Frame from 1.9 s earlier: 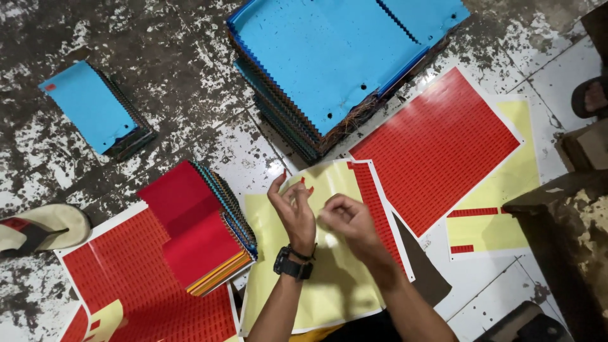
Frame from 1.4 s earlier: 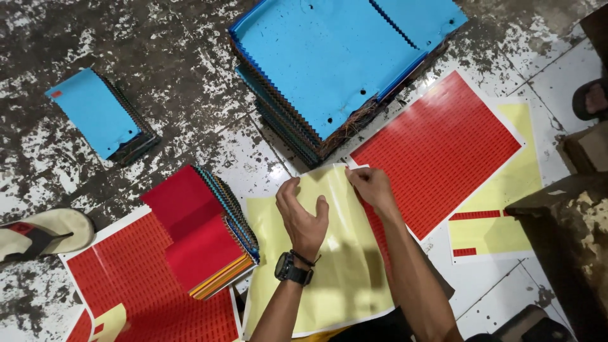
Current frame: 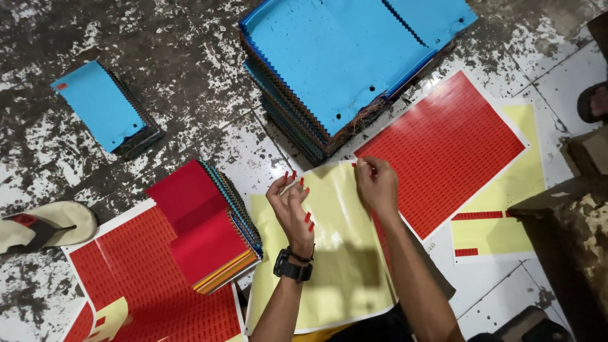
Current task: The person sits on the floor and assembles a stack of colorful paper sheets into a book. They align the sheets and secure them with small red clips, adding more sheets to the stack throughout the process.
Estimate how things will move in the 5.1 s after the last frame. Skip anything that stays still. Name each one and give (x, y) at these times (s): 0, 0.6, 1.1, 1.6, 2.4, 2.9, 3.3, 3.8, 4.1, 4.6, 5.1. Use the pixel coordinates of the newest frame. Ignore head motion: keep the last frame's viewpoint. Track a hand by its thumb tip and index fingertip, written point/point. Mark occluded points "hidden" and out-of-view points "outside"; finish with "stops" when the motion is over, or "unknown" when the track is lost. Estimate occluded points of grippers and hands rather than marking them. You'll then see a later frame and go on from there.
stack of multicolored swatches: (205, 226) (205, 226) (205, 226) (205, 226) (209, 220) (216, 216) (214, 214) (211, 217) (206, 221) (219, 215) (217, 215)
small red sticker: hidden hidden hidden (141, 242) (149, 193) (152, 187) (153, 186) hidden hidden hidden hidden
small red sticker: hidden hidden hidden hidden hidden hidden hidden (132, 201) (147, 200) (161, 184) (160, 184)
small red sticker: (308, 218) (301, 214) (279, 210) hidden hidden hidden hidden hidden hidden hidden hidden
small red sticker: (311, 226) (305, 224) (286, 221) hidden hidden hidden hidden hidden hidden hidden hidden
left hand: (293, 190)/(284, 179) (291, 189)/(281, 178) (259, 183)/(249, 173) (111, 247)/(143, 237) (146, 221)/(150, 210) (149, 213)/(157, 193) (152, 206)/(157, 192) (137, 222)/(112, 195) (143, 220)/(123, 191) (144, 217)/(145, 197) (145, 205)/(155, 193)
right hand: (358, 164)/(361, 163) (350, 167)/(354, 166) (289, 231)/(299, 217) (163, 232)/(155, 229) (160, 189)/(158, 190) (168, 186)/(169, 184) (176, 175)/(164, 164) (182, 200)/(182, 199) (161, 199)/(157, 198) (171, 186)/(170, 186) (172, 189)/(176, 187)

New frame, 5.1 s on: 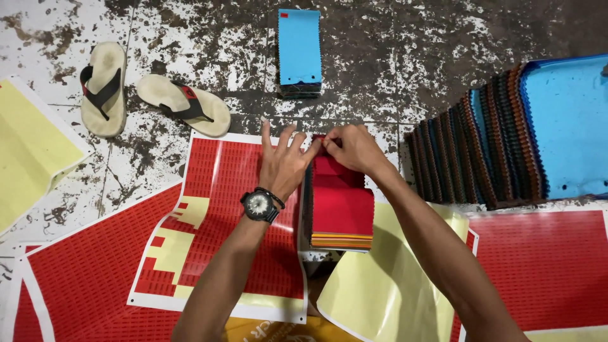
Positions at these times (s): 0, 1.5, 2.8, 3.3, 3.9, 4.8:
small red sticker: hidden hidden hidden (298, 142) (321, 144) (320, 140)
small red sticker: hidden hidden hidden (288, 161) (304, 168) hidden
small red sticker: hidden hidden hidden (286, 170) (300, 178) hidden
small red sticker: hidden hidden hidden (281, 180) (294, 186) hidden
left hand: (302, 148)/(316, 143) (305, 149)/(312, 125) (288, 148)/(298, 126) (285, 142)/(289, 123) (305, 144)/(307, 122) (304, 158)/(311, 152)
right hand: (325, 149)/(325, 148) (329, 155)/(326, 154) (333, 138)/(338, 140) (335, 153)/(339, 156) (331, 153)/(328, 152) (328, 145)/(324, 144)

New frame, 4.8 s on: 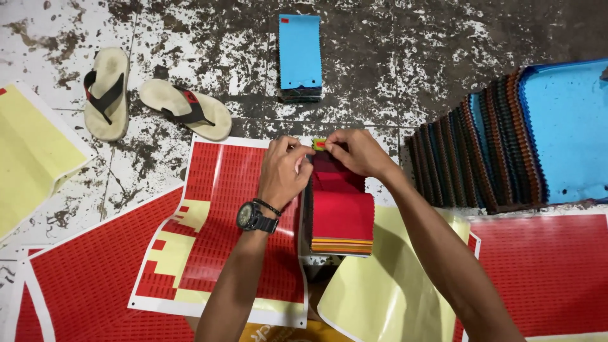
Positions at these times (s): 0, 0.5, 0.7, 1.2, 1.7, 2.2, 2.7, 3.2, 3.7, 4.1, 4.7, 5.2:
small red sticker: hidden hidden hidden hidden (320, 164) (326, 146) (321, 146) (321, 146) (321, 147) hidden hidden hidden
small red sticker: hidden hidden hidden hidden (313, 174) hidden hidden hidden hidden (294, 175) (322, 169) (324, 148)
small red sticker: hidden hidden hidden hidden (308, 182) hidden hidden hidden hidden (288, 185) hidden hidden
left hand: (304, 162)/(311, 156) (297, 154)/(313, 146) (304, 153)/(315, 148) (294, 152)/(309, 136) (328, 132)/(329, 125) (311, 149)/(320, 149) (299, 151)/(308, 147) (305, 157)/(315, 150) (305, 157)/(314, 150) (301, 142)/(307, 125) (319, 125)/(321, 118) (297, 136)/(302, 131)
right hand: (328, 150)/(324, 148) (328, 154)/(327, 152) (326, 157)/(329, 152) (337, 142)/(342, 149) (326, 165)/(320, 159) (334, 150)/(331, 147) (324, 148)/(321, 146) (332, 161)/(326, 156) (339, 143)/(345, 151) (333, 165)/(329, 160) (327, 169)/(322, 166) (333, 151)/(330, 151)

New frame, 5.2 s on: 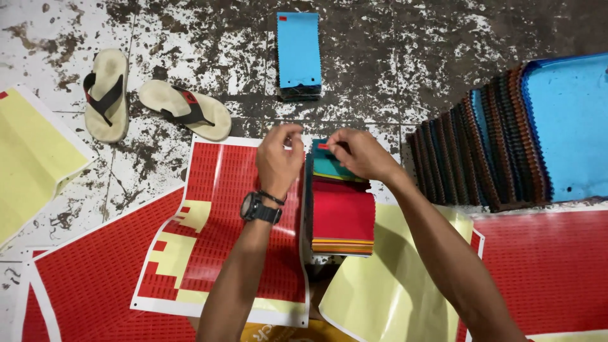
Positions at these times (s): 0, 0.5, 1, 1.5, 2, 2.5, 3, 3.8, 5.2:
small red sticker: hidden hidden hidden hidden (321, 161) (322, 146) (321, 145) (323, 145) hidden
left hand: (295, 135)/(300, 130) (306, 158)/(318, 151) (305, 156)/(320, 146) (300, 125)/(304, 117) (307, 113)/(310, 106) (299, 155)/(305, 149) (303, 156)/(318, 148) (304, 147)/(317, 135) (315, 157)/(321, 140)
right hand: (332, 150)/(329, 149) (327, 152)/(327, 149) (337, 145)/(338, 143) (335, 174)/(334, 163) (329, 167)/(325, 166) (329, 151)/(327, 151) (330, 156)/(330, 153) (343, 146)/(345, 144) (350, 162)/(346, 158)

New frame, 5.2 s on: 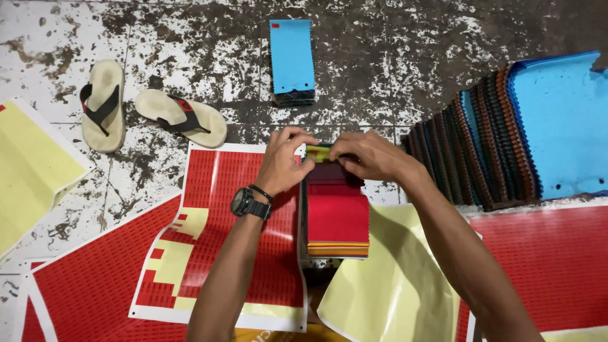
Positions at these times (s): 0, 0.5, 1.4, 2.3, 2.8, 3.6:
left hand: (309, 162)/(315, 145) (311, 154)/(317, 134) (312, 157)/(316, 140) (286, 183)/(300, 177) (298, 216)/(311, 210) (311, 225)/(313, 216)
right hand: (344, 166)/(340, 162) (345, 190)/(331, 163) (354, 227)/(350, 232) (340, 248)/(336, 236) (344, 242)/(334, 238) (336, 249)/(335, 238)

